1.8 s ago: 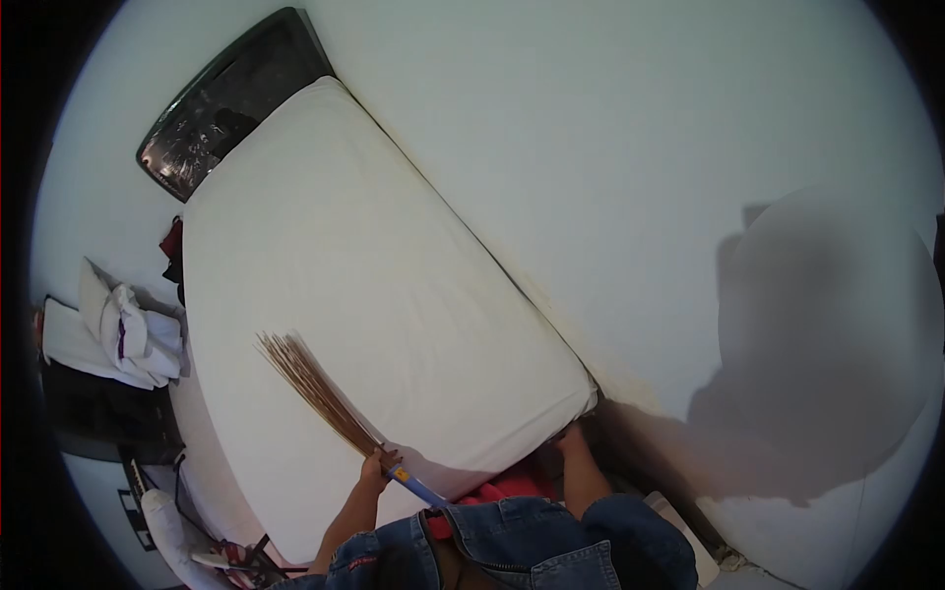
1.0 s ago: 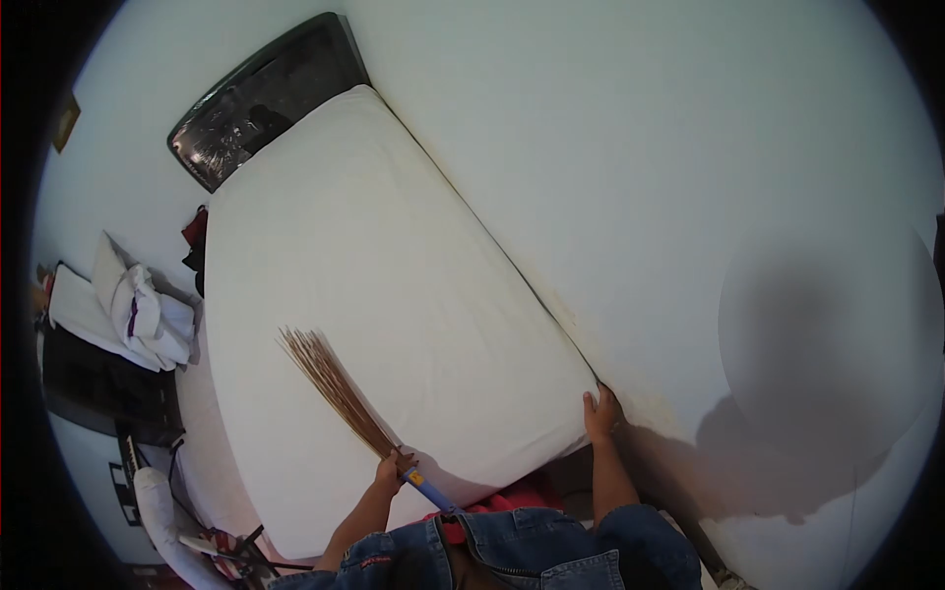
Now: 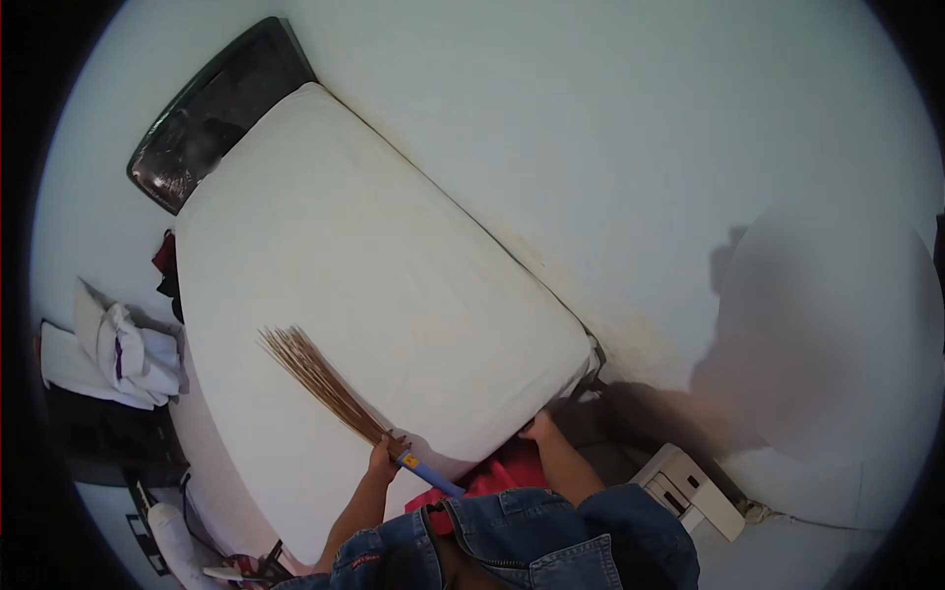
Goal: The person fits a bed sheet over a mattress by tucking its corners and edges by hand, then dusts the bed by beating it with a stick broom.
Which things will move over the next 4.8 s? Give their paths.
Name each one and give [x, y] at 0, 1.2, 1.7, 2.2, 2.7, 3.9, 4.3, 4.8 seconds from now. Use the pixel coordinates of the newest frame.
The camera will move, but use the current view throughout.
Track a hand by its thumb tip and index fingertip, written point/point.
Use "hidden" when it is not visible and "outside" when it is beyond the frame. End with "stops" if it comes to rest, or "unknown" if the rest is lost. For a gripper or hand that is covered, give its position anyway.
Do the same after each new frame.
stick broom with blue handle: [354, 417] [356, 406] [416, 308] [604, 373] [615, 445] [445, 370] [390, 341] [282, 522]
left hand: [382, 432]/[392, 429] [387, 427]/[396, 423] [430, 370]/[435, 360] [416, 423]/[424, 421] [415, 431]/[423, 427] [383, 496]/[362, 470] [348, 527]/[328, 525] [297, 551]/[287, 558]
right hand: [539, 394]/[521, 408] [571, 359]/[591, 356] [503, 370]/[498, 341] [656, 419]/[658, 398] [669, 499]/[681, 486] [493, 451]/[505, 439] [443, 423]/[448, 405] [328, 516]/[325, 505]

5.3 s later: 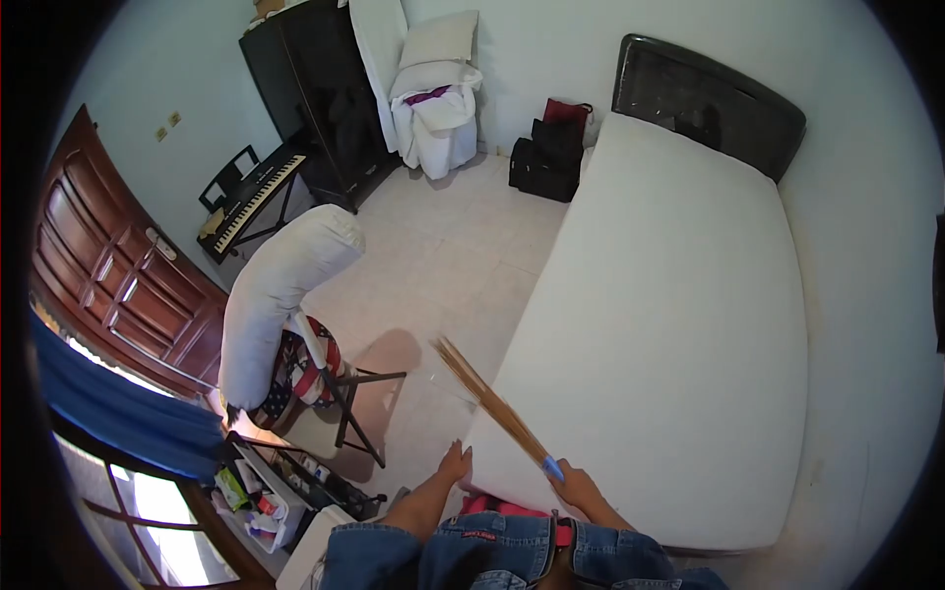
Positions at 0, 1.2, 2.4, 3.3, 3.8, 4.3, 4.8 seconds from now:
stick broom with blue handle: [505, 417] [452, 284] [569, 203] [563, 119] [587, 142] [565, 140] [592, 115]
left hand: [470, 446]/[457, 436] [399, 339]/[407, 351] [460, 230]/[465, 249] [493, 149]/[498, 161] [487, 128]/[489, 141] [518, 128]/[520, 138] [560, 117]/[558, 125]
right hand: [553, 472]/[563, 463] [439, 364]/[455, 355] [545, 261]/[555, 262] [552, 150]/[562, 148] [576, 163]/[585, 164] [562, 145]/[566, 152] [565, 124]/[578, 128]

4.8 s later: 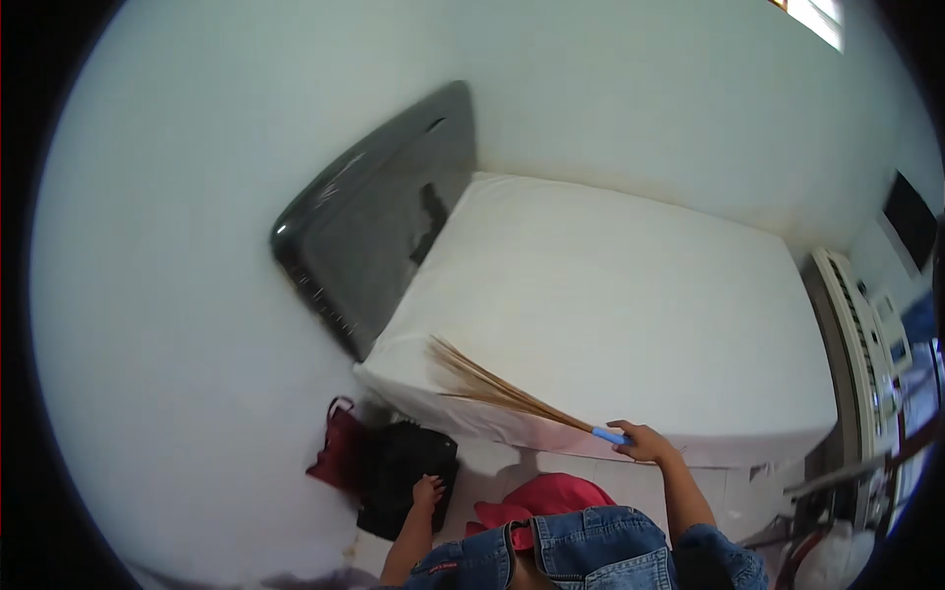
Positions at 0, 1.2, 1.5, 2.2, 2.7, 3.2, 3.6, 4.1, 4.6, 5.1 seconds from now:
stick broom with blue handle: [534, 407] [651, 235] [646, 225] [521, 205] [496, 186] [478, 214] [472, 255] [483, 298] [473, 351] [515, 373]
left hand: [427, 472]/[439, 475] [470, 300]/[447, 287] [460, 301]/[429, 281] [460, 302]/[429, 285] [460, 300]/[428, 284] [460, 300]/[429, 283] [450, 299]/[430, 283] [402, 338]/[391, 327] [393, 380]/[381, 378] [398, 414]/[402, 425]
right hand: [613, 453]/[610, 429] [637, 284]/[645, 280] [633, 237]/[634, 241] [516, 223]/[521, 225] [484, 205]/[489, 208] [475, 237]/[481, 238] [476, 291]/[485, 294] [499, 352]/[511, 351] [524, 394]/[529, 387] [523, 433]/[529, 430]

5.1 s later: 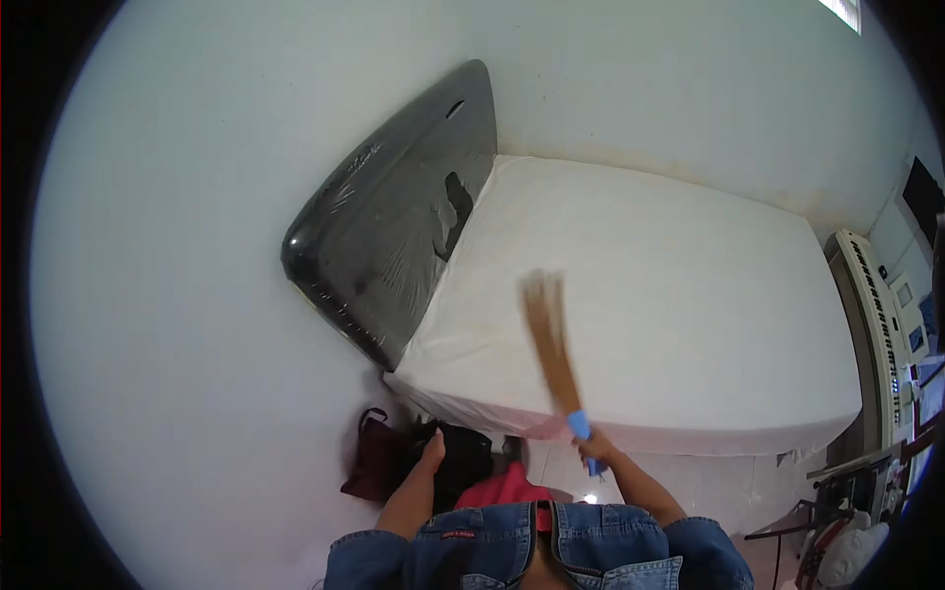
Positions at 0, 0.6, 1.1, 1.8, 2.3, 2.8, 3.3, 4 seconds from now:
stick broom with blue handle: [561, 378] [576, 402] [589, 293] [625, 274] [731, 348] [755, 382] [757, 379] [772, 406]
left hand: [436, 426]/[439, 435] [441, 416]/[441, 417] [515, 351]/[513, 348] [558, 317]/[562, 322] [579, 324]/[579, 334] [573, 336]/[573, 345] [635, 349]/[632, 357] [727, 391]/[721, 400]
right hand: [573, 441]/[577, 436] [623, 477]/[628, 472] [583, 364]/[590, 354] [600, 340]/[618, 339] [674, 360]/[687, 370] [700, 346]/[706, 359] [719, 416]/[726, 419] [733, 464]/[741, 461]

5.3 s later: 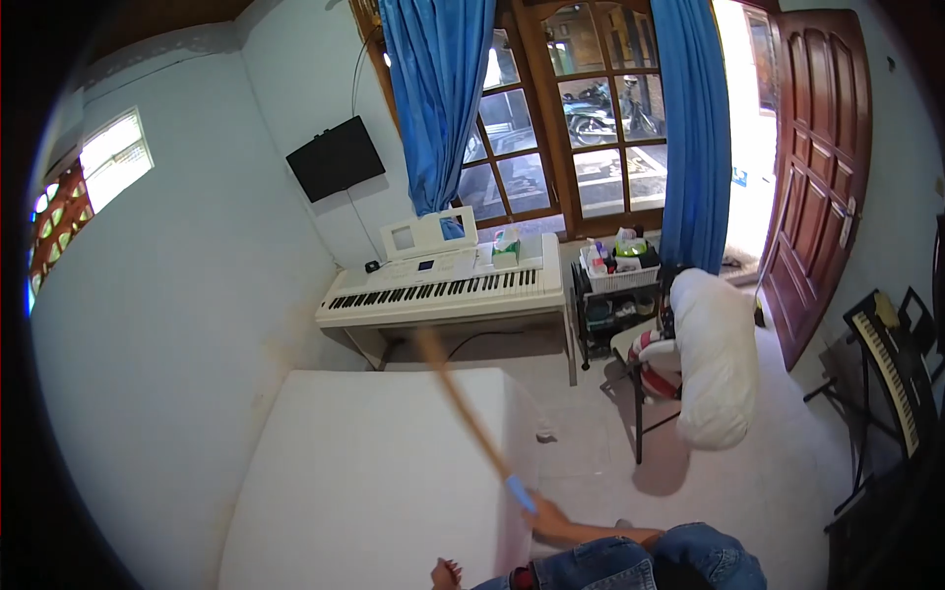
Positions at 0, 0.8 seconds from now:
stick broom with blue handle: [478, 431] [523, 371]
left hand: [438, 554]/[455, 558] [630, 456]/[614, 463]
right hand: [523, 509]/[524, 489] [564, 430]/[565, 422]

